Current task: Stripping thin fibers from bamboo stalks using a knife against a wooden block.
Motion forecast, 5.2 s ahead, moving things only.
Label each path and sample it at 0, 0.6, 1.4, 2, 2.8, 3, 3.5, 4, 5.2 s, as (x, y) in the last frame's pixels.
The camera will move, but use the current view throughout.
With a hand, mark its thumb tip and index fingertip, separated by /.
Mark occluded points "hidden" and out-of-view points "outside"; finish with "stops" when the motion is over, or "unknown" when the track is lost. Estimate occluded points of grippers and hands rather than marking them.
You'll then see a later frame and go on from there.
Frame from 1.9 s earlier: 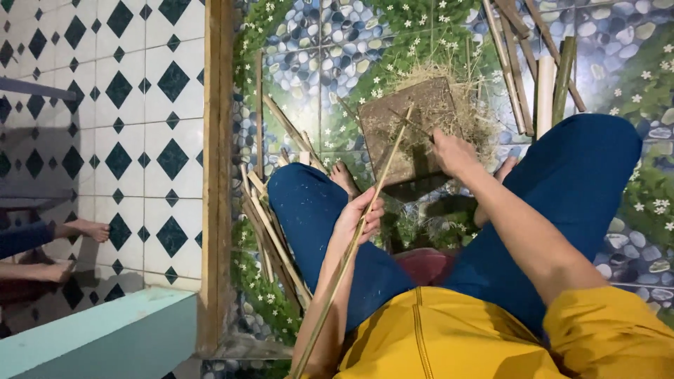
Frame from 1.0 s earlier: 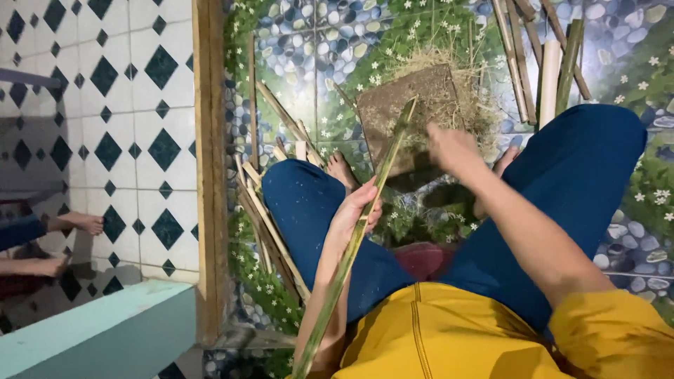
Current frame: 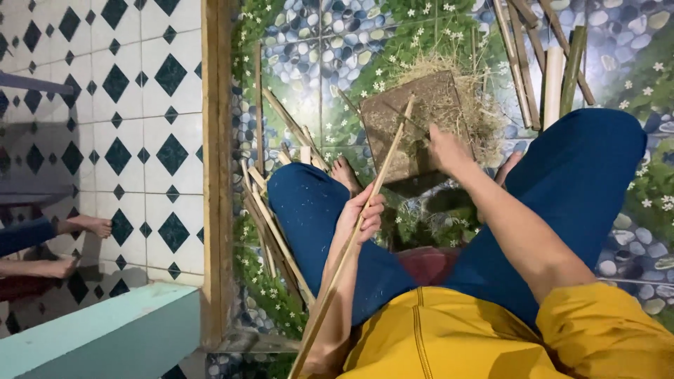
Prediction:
dark-bladed knife: (413, 123) (415, 113) (419, 106) (406, 117) (415, 124) (397, 174) (423, 120) (418, 123) (416, 128)
left hand: (371, 186)/(373, 200) (367, 184)/(370, 198) (373, 183)/(377, 198) (377, 190)/(380, 177) (375, 189)/(382, 177) (375, 189)/(382, 180) (374, 189)/(382, 178) (372, 188)/(379, 176) (371, 182)/(375, 201)
right hand: (431, 149)/(433, 143) (435, 147)/(434, 137) (438, 141)/(438, 130) (432, 135)/(431, 132) (436, 151)/(434, 144) (422, 188)/(419, 180) (443, 148)/(443, 143) (435, 144)/(434, 139) (438, 148)/(434, 129)

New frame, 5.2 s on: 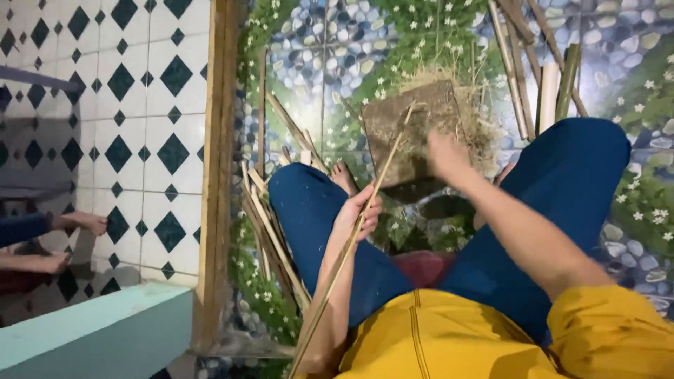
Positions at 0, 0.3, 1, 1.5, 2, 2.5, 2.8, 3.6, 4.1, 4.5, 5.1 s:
dark-bladed knife: (416, 134) (393, 181) (412, 151) (413, 129) (434, 120) (391, 196) (421, 135) (400, 160) (416, 115) (415, 119) (429, 127)
left hand: (371, 183)/(375, 202) (374, 185)/(380, 201) (371, 187)/(382, 182) (371, 188)/(370, 208) (372, 192)/(384, 188) (375, 193)/(381, 182) (375, 191)/(382, 181) (374, 181)/(373, 204) (369, 182)/(369, 204) (369, 184)/(369, 205) (370, 189)/(385, 193)
right hand: (437, 154)/(433, 135) (409, 195)/(411, 187) (421, 169)/(422, 166) (425, 151)/(432, 146) (452, 140)/(454, 137) (428, 210)/(426, 203) (445, 162)/(447, 155) (416, 179)/(423, 173) (434, 143)/(434, 136) (436, 148)/(439, 130) (451, 153)/(452, 147)

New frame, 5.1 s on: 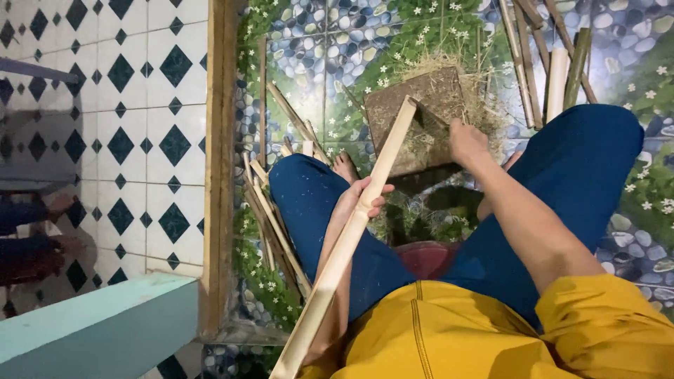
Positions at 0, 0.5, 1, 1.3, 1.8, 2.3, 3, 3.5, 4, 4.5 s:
flat bamboo strip: (354, 230) (355, 230) (350, 208) (389, 171) (391, 160) (393, 181) (390, 182) (369, 220) (378, 208) (374, 218)
dark-bladed knife: (433, 116) (428, 120) (451, 124) (455, 134) (405, 147) (413, 155) (429, 115) (447, 86) (420, 130) (446, 125)
left hand: (372, 181)/(388, 184) (377, 180)/(387, 190) (373, 150)/(382, 164) (393, 136)/(399, 135) (390, 153)/(395, 151) (394, 161)/(394, 156) (391, 170)/(395, 157) (373, 216)/(376, 201) (384, 191)/(388, 172) (381, 196)/(384, 179)
right hand: (455, 143)/(456, 137) (446, 147)/(446, 142) (444, 134)/(453, 134) (447, 140)/(457, 142) (434, 163)/(434, 153) (435, 169)/(435, 162) (450, 146)/(447, 130) (465, 123)/(462, 115) (437, 153)/(432, 143) (435, 125)/(448, 122)

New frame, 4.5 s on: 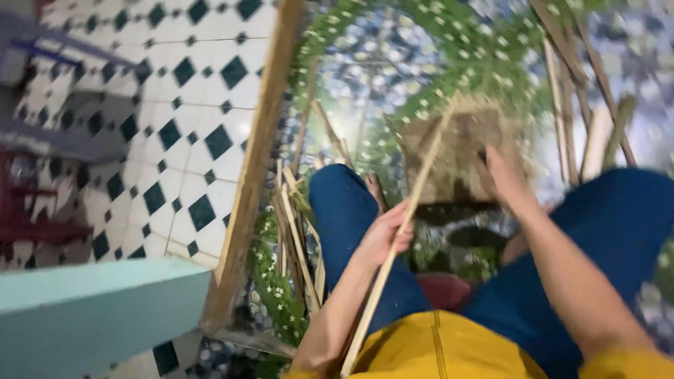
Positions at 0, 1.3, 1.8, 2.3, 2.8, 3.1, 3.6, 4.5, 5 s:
flat bamboo strip: (398, 234) (409, 210) (406, 214) (403, 230) (399, 231) (398, 233) (400, 238) (419, 200) (414, 203)
dark-bladed knife: (482, 158) (444, 163) (445, 162) (440, 178) (448, 150) (440, 158) (453, 156) (437, 176) (428, 183)
left hand: (409, 214)/(414, 198) (415, 192)/(415, 178) (411, 196)/(414, 184) (411, 210)/(412, 200) (405, 212)/(406, 201) (406, 214)/(408, 203) (405, 223)/(405, 212) (430, 197)/(431, 180) (417, 205)/(415, 186)
right hand: (472, 156)/(485, 156) (463, 189)/(465, 182) (458, 187)/(460, 182) (466, 195)/(463, 192) (476, 171)/(475, 169) (467, 174)/(468, 173) (474, 175)/(475, 172) (461, 196)/(464, 190) (458, 200)/(455, 193)

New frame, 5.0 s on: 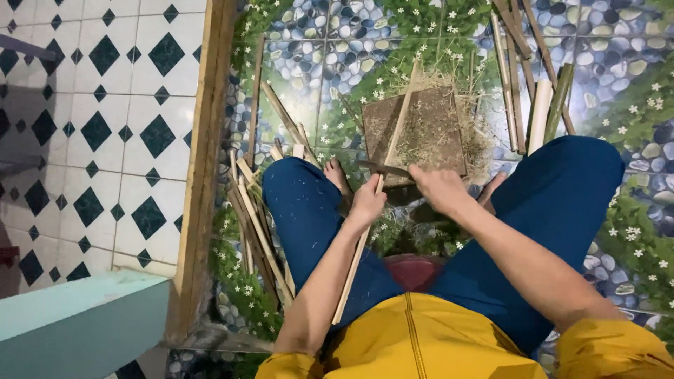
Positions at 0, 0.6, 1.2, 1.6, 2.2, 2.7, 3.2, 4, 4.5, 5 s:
flat bamboo strip: (377, 192) (382, 193) (380, 196) (385, 182) (396, 165) (392, 157) (393, 159) (387, 154) stops
dark-bladed knife: (390, 169) (419, 138) (439, 109) (417, 149) (410, 168) (405, 143) (418, 156) (392, 168) (409, 187) (402, 172)
left hand: (381, 194)/(377, 174) (384, 199)/(385, 169) (387, 201)/(388, 171) (386, 175)/(388, 169) (386, 184)/(388, 181) (380, 176)/(383, 172) (380, 181)/(386, 176) (378, 177)/(384, 173) (385, 179)/(391, 181) (379, 177)/(384, 181)
right hand: (420, 185)/(417, 177) (438, 168)/(438, 157) (461, 135)/(458, 122) (429, 174)/(437, 170) (421, 186)/(429, 180) (431, 172)/(432, 167) (432, 173)/(433, 166) (416, 188)/(417, 183) (423, 206)/(429, 198) (421, 197)/(422, 185)

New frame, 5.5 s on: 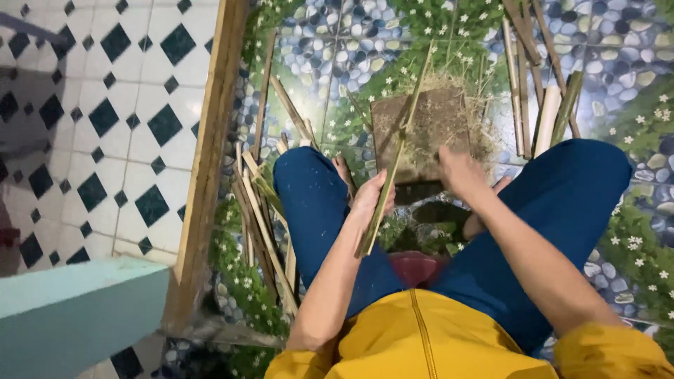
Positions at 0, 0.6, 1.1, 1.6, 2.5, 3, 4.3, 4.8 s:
dark-bladed knife: (427, 151) (412, 176) (449, 150) (421, 145) (413, 144) (408, 180) (410, 190) (419, 158)
left hand: (387, 172)/(392, 180) (389, 176)/(392, 181) (385, 173)/(387, 190) (388, 179)/(394, 173) (391, 183)/(395, 186) (389, 182)/(393, 184) (389, 170)/(401, 166) (389, 173)/(400, 173)
right hand: (438, 172)/(442, 165) (437, 202)/(437, 190) (453, 166)/(456, 161) (435, 165)/(437, 158) (429, 165)/(430, 161) (430, 197)/(429, 187) (431, 216)/(429, 203) (434, 176)/(434, 171)

